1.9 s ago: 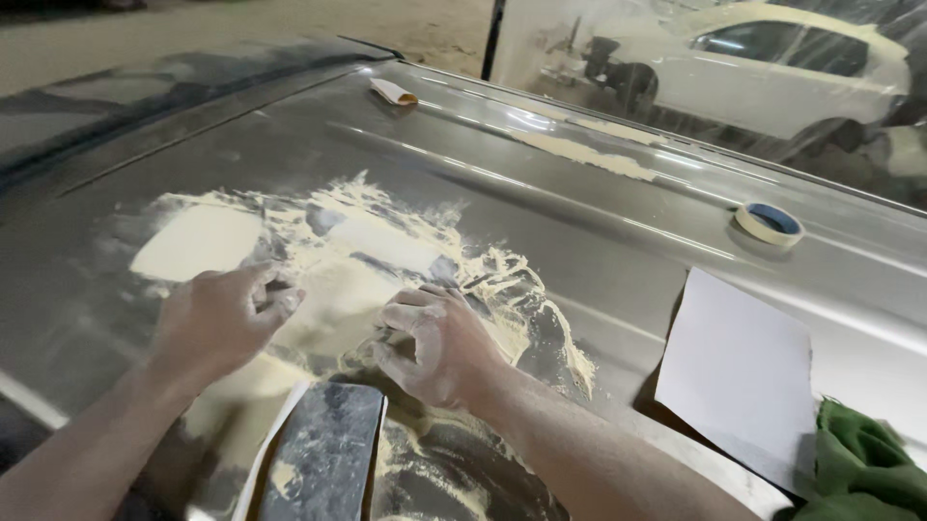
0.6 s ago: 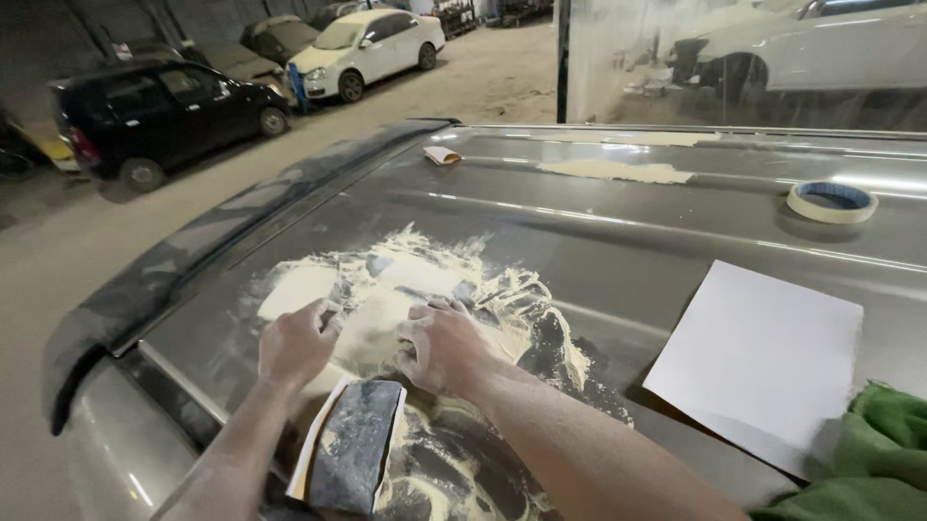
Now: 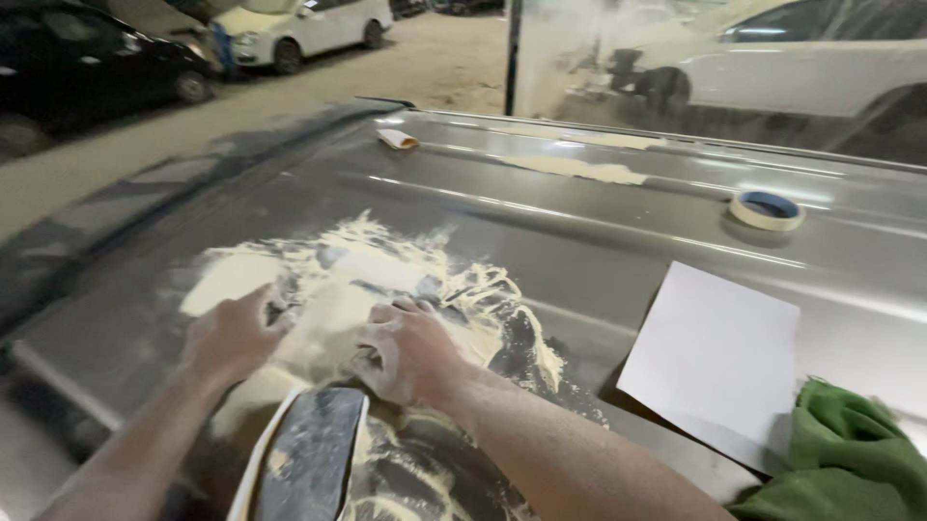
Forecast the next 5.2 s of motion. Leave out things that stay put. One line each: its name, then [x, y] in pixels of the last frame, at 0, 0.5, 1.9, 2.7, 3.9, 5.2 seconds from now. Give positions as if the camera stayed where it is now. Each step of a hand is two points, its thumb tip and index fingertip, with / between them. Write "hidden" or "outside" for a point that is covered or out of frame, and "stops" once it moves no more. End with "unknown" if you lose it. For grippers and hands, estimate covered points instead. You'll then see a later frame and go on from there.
left hand: [294, 315]/[270, 280] [318, 310]/[301, 310] [282, 315]/[263, 305] [307, 336]/[275, 360] [284, 315]/[264, 315] [279, 311]/[263, 327]
right hand: [354, 366]/[364, 353] [380, 374]/[384, 359] [353, 362]/[362, 350] [379, 378]/[384, 367] [351, 362]/[356, 353] outside/[285, 418]

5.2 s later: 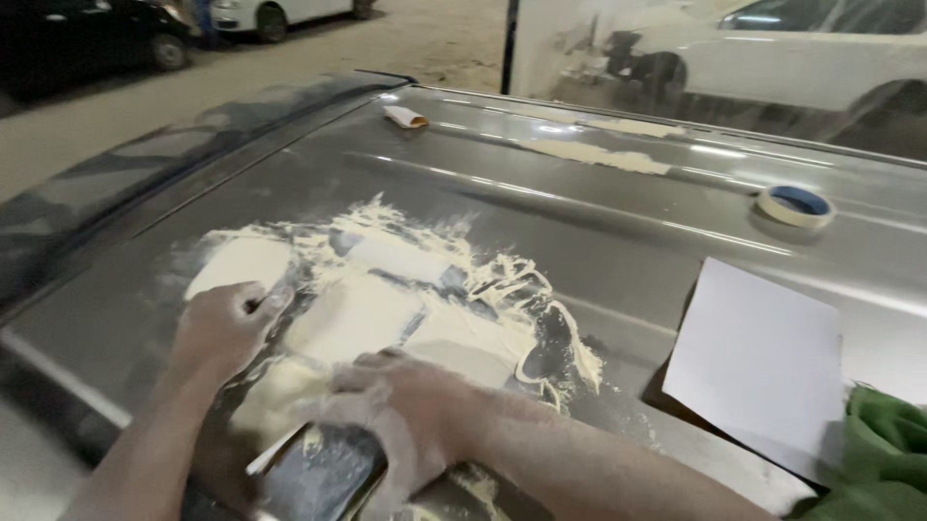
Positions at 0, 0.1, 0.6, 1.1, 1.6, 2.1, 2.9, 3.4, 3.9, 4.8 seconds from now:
dark sanding block with sandpaper: [319, 469] [318, 463] [310, 446] [326, 442] [358, 423] [316, 444] [314, 441] [346, 424] [330, 433] [310, 439]
left hand: [284, 296]/[266, 313] [278, 292]/[260, 307] [272, 298]/[252, 311] [281, 323]/[257, 316] [297, 329]/[265, 349] [278, 301]/[258, 295] [268, 295]/[253, 296] [291, 271]/[264, 284] [295, 267]/[266, 275] [273, 271]/[249, 276]
right hand: outside/[298, 413] [353, 517]/[301, 406] [325, 490]/[295, 377] [350, 497]/[303, 397] [357, 458]/[327, 404] [337, 493]/[305, 393] [326, 489]/[297, 389] [364, 461]/[314, 396] [373, 477]/[313, 394] [327, 477]/[293, 371]

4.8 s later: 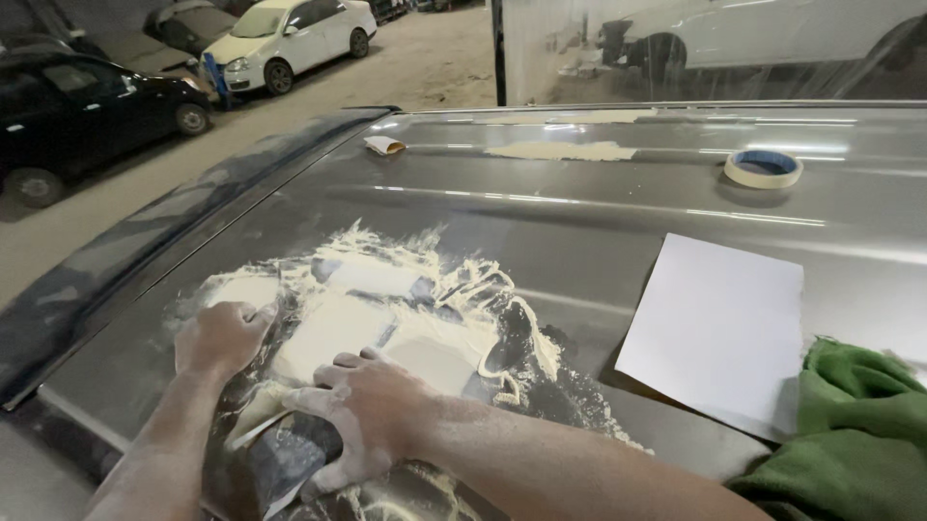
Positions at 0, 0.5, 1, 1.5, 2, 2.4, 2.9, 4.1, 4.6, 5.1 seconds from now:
left hand: [274, 307]/[256, 314] [273, 313]/[261, 319] [269, 315]/[257, 320] [279, 322]/[263, 327] stops
right hand: [326, 490]/[290, 396] [320, 505]/[306, 406] [313, 506]/[300, 404] [330, 516]/[307, 409] [325, 515]/[296, 410] stops

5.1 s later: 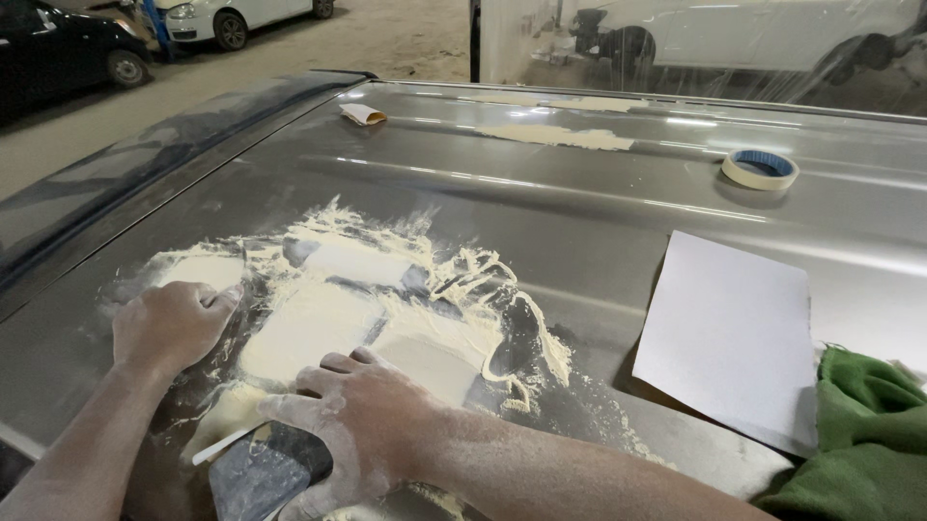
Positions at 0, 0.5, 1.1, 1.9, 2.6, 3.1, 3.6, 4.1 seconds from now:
dark sanding block with sandpaper: [269, 469] [269, 468] [268, 467] [272, 462] [296, 417] [301, 377] [352, 385] [400, 334]
left hand: [233, 298]/[210, 307] [236, 295]/[208, 310] [234, 294]/[208, 306] [235, 288]/[217, 292] [244, 380]/[238, 365] [302, 414]/[253, 348] [309, 394]/[257, 339] [299, 380]/[236, 325]
right hand: outside/[268, 404] outside/[267, 404] outside/[267, 402] [287, 517]/[258, 400] [315, 467]/[292, 366] [326, 412]/[320, 327] [332, 435]/[363, 357] [385, 362]/[431, 320]

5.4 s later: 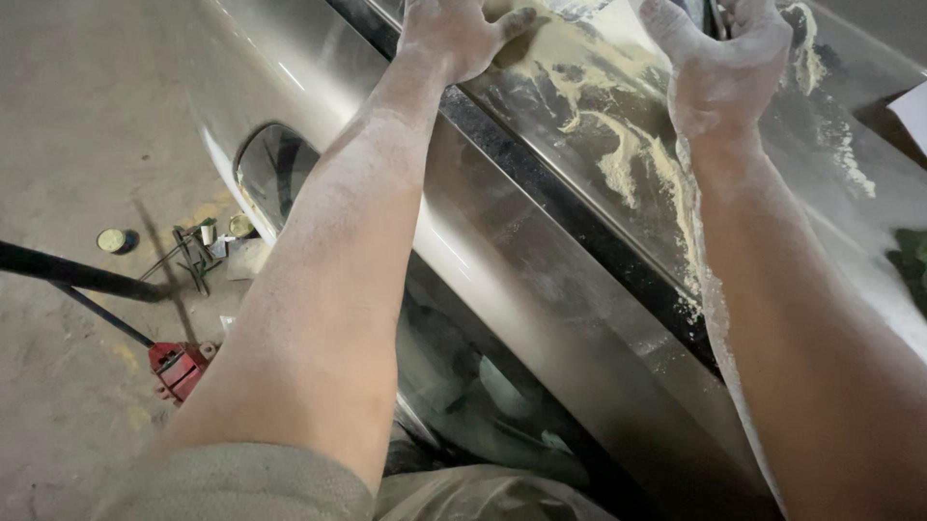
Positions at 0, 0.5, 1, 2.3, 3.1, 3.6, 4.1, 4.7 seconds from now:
dark sanding block with sandpaper: [698, 14] outside [658, 0] [570, 29] [564, 35] [561, 39] [547, 26] [543, 24]
right hand: [655, 5]/outside [657, 13]/outside [643, 27]/[665, 4] [567, 79]/[583, 32] unknown

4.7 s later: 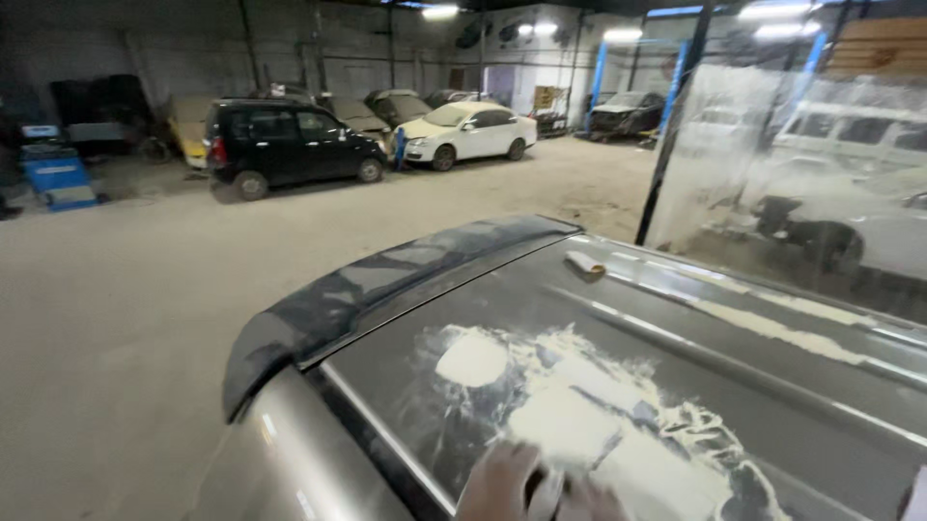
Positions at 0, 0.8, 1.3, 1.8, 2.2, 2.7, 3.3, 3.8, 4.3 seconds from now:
dark sanding block with sandpaper: [542, 459] [537, 462] [541, 474] [561, 506] [571, 488] [574, 509] [673, 463] [661, 470] [673, 504]
left hand: [555, 461]/[537, 439] [543, 446]/[533, 441] [548, 448]/[538, 450] [565, 460]/[548, 437] [577, 442]/[562, 428] [579, 472]/[558, 469] [544, 512]/[521, 439] outside/[619, 515] [523, 446]/[539, 383]
right hand: [530, 490]/[549, 445] [525, 509]/[543, 471] [527, 520]/[544, 458] outside/[564, 483] outside/[568, 478] outside/[579, 507] [690, 479]/[678, 464] [674, 482]/[667, 468] [689, 520]/[685, 489]

